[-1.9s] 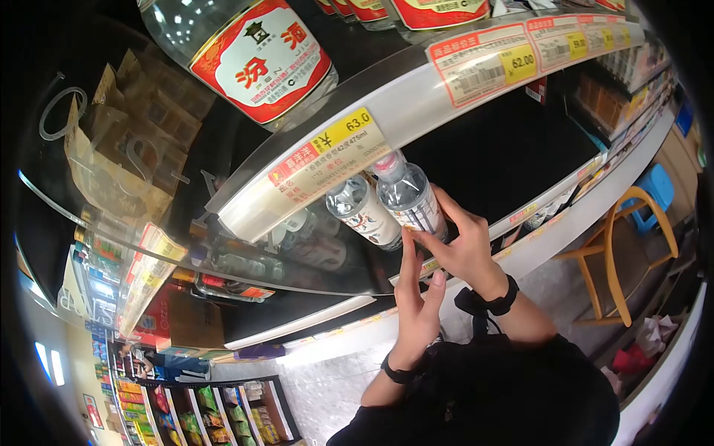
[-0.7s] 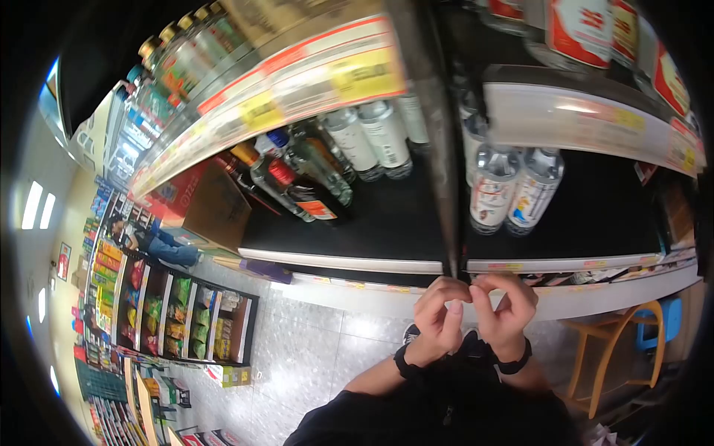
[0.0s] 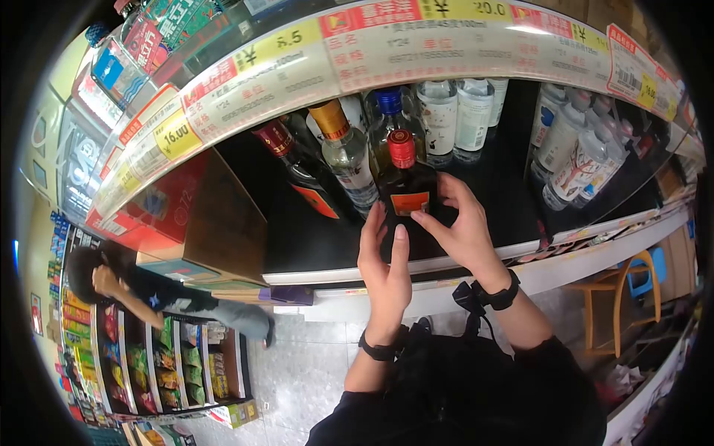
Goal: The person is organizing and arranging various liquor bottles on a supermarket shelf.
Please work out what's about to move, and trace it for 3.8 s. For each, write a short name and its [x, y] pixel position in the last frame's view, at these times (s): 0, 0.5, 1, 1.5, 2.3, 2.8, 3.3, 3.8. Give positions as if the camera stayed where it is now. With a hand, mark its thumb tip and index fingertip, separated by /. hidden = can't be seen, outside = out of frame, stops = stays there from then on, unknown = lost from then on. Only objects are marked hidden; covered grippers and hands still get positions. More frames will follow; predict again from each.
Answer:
dark flask bottle with red cap: [408, 184] [437, 198] [604, 271] [642, 245] [660, 180] [652, 164] [652, 153] [644, 137]
left hand: [400, 227]/[376, 203] [393, 237]/[391, 213] [565, 303]/[546, 268] [616, 273]/[604, 247] [658, 187]/[640, 175] [646, 167]/[639, 166] [648, 156]/[640, 157] [640, 137]/[636, 144]
right hand: [416, 213]/[436, 173] [422, 235]/[437, 202] [591, 291]/[599, 255] [625, 263]/[628, 247] [651, 191]/[653, 178] [647, 180]/[649, 167] [651, 186]/[650, 172] [644, 177]/[641, 159]

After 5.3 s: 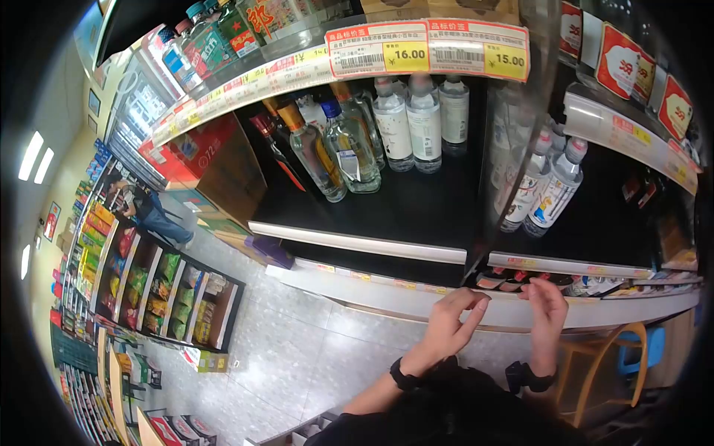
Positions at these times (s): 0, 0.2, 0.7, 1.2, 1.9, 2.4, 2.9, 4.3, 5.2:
clear flask bottle with blue cap: [351, 151] [351, 151] [351, 151] [351, 151] [354, 156] [351, 155] [400, 241] [622, 304] [638, 208]
left hand: [483, 303]/[482, 299] [482, 313]/[476, 308] [440, 299]/[434, 296] [335, 253]/[334, 240] [328, 229]/[332, 217] [342, 218]/[341, 207] [345, 230]/[351, 208] [603, 316]/[601, 265] [632, 230]/[621, 220]
right hand: [529, 289]/[528, 280] [536, 307]/[534, 299] [498, 307]/[499, 301] [365, 210]/[375, 179] [343, 172]/[367, 148] [334, 171]/[355, 148] [360, 255]/[379, 195] [616, 294]/[646, 279] [633, 213]/[646, 204]

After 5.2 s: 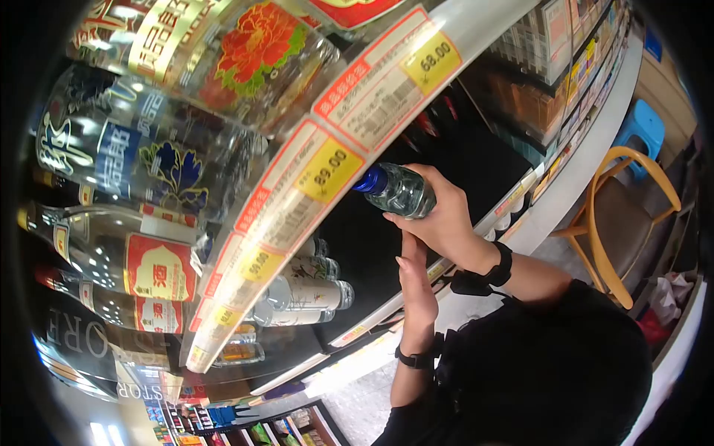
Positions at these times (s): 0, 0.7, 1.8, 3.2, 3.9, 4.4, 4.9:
clear flask bottle with blue cap: [399, 191] [412, 176] [385, 173] stops
clear bottle with pale label and pink cap: [246, 310] [246, 310] [246, 310] [246, 310] [246, 310] [247, 325] [276, 385]
left hand: [389, 255]/[403, 215] [368, 202]/[391, 177] [383, 328]/[383, 316] [350, 408]/[359, 400] [268, 387]/[274, 386] [268, 386]/[275, 384] [275, 398]/[276, 376]
right hand: [391, 214]/[404, 172] [410, 207]/[429, 160] [410, 270]/[409, 262] [355, 394]/[362, 399] [227, 323]/[224, 300] [237, 332]/[235, 309] [272, 401]/[248, 385]

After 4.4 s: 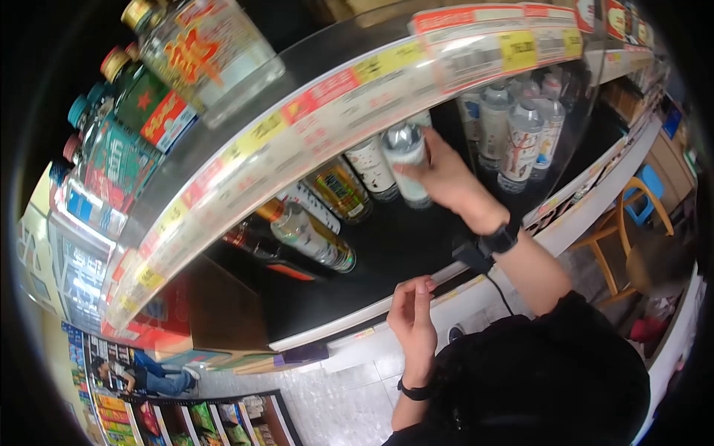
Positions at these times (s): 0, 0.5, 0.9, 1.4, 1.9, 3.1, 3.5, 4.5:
clear bottle with pale label and pink cap: [408, 165] [473, 261] [613, 216] [593, 115] [572, 119] hidden hidden hidden
clear bottle with white label and pink cap: [371, 169] [371, 169] [371, 169] [371, 169] [371, 169] [371, 169] [371, 169] [395, 184]
left hand: [419, 284]/[428, 281] [446, 300]/[427, 268] [590, 229]/[566, 210] [604, 169]/[582, 149] [581, 163]/[566, 147] [566, 211]/[575, 221] [470, 291]/[486, 301] [404, 306]/[415, 313]
right hand: [395, 165]/[405, 131] [505, 271]/[501, 211] [632, 209]/[624, 164] [598, 128]/[594, 102] [588, 148]/[583, 127] [582, 189]/[578, 183] [485, 283]/[476, 262] [395, 223]/[402, 182]

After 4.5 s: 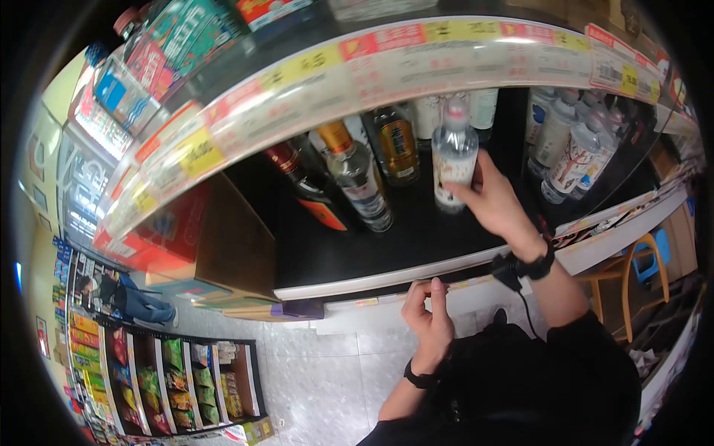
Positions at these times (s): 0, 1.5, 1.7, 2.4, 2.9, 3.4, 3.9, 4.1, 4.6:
clear bottle with white label and pink cap: [454, 159] [615, 150] [608, 152] hidden hidden hidden hidden hidden hidden
left hand: [432, 282]/[440, 292] [625, 204]/[606, 184] [623, 191]/[600, 173] [602, 164]/[586, 153] [620, 205]/[616, 201] [533, 271]/[534, 278] [419, 306]/[440, 312] [413, 308]/[433, 314] [434, 295]/[451, 307]
right hand: [446, 196]/[459, 160] [619, 169]/[627, 149] [611, 164]/[618, 143] [606, 157]/[594, 145] [620, 182]/[613, 177] [544, 272]/[548, 270] [476, 118]/[500, 94] [472, 92]/[497, 75] [473, 94]/[498, 78]

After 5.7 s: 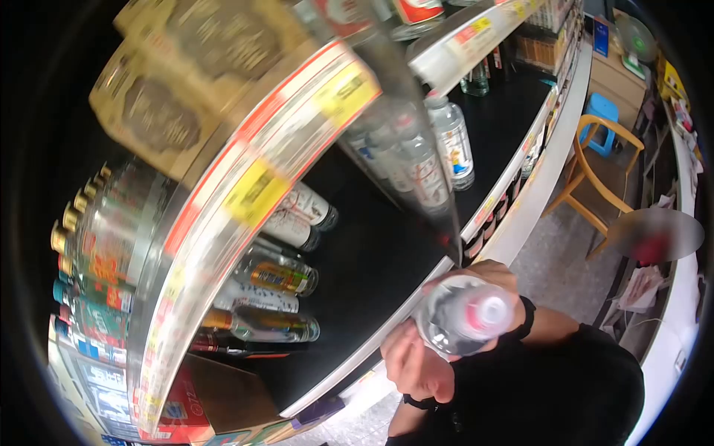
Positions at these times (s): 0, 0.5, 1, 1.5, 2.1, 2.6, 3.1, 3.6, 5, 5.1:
clear bottle with pale green label: [461, 316] [533, 149] [465, 111] [456, 119] [439, 120] hidden hidden hidden hidden [456, 92]
clear bottle with red-patterned white label: [309, 207] [309, 207] [309, 207] [309, 207] [309, 207] [309, 207] [309, 207] [302, 211] [424, 324] [476, 307]
left hand: [441, 394]/[420, 331] [546, 197]/[506, 163] [516, 143]/[479, 129] [502, 156]/[469, 145] [492, 156]/[471, 148] [505, 214]/[509, 216] [382, 327]/[389, 324] [350, 352]/[348, 340] [418, 391]/[400, 336] [464, 375]/[452, 324]
right hand: [444, 345]/[445, 282] [523, 161]/[528, 114] [470, 128]/[470, 93] [466, 133]/[460, 106] [450, 129]/[445, 104] [504, 147]/[499, 145] [333, 291]/[323, 254] [293, 213]/[298, 182] [431, 331]/[425, 280] [475, 313]/[467, 263]

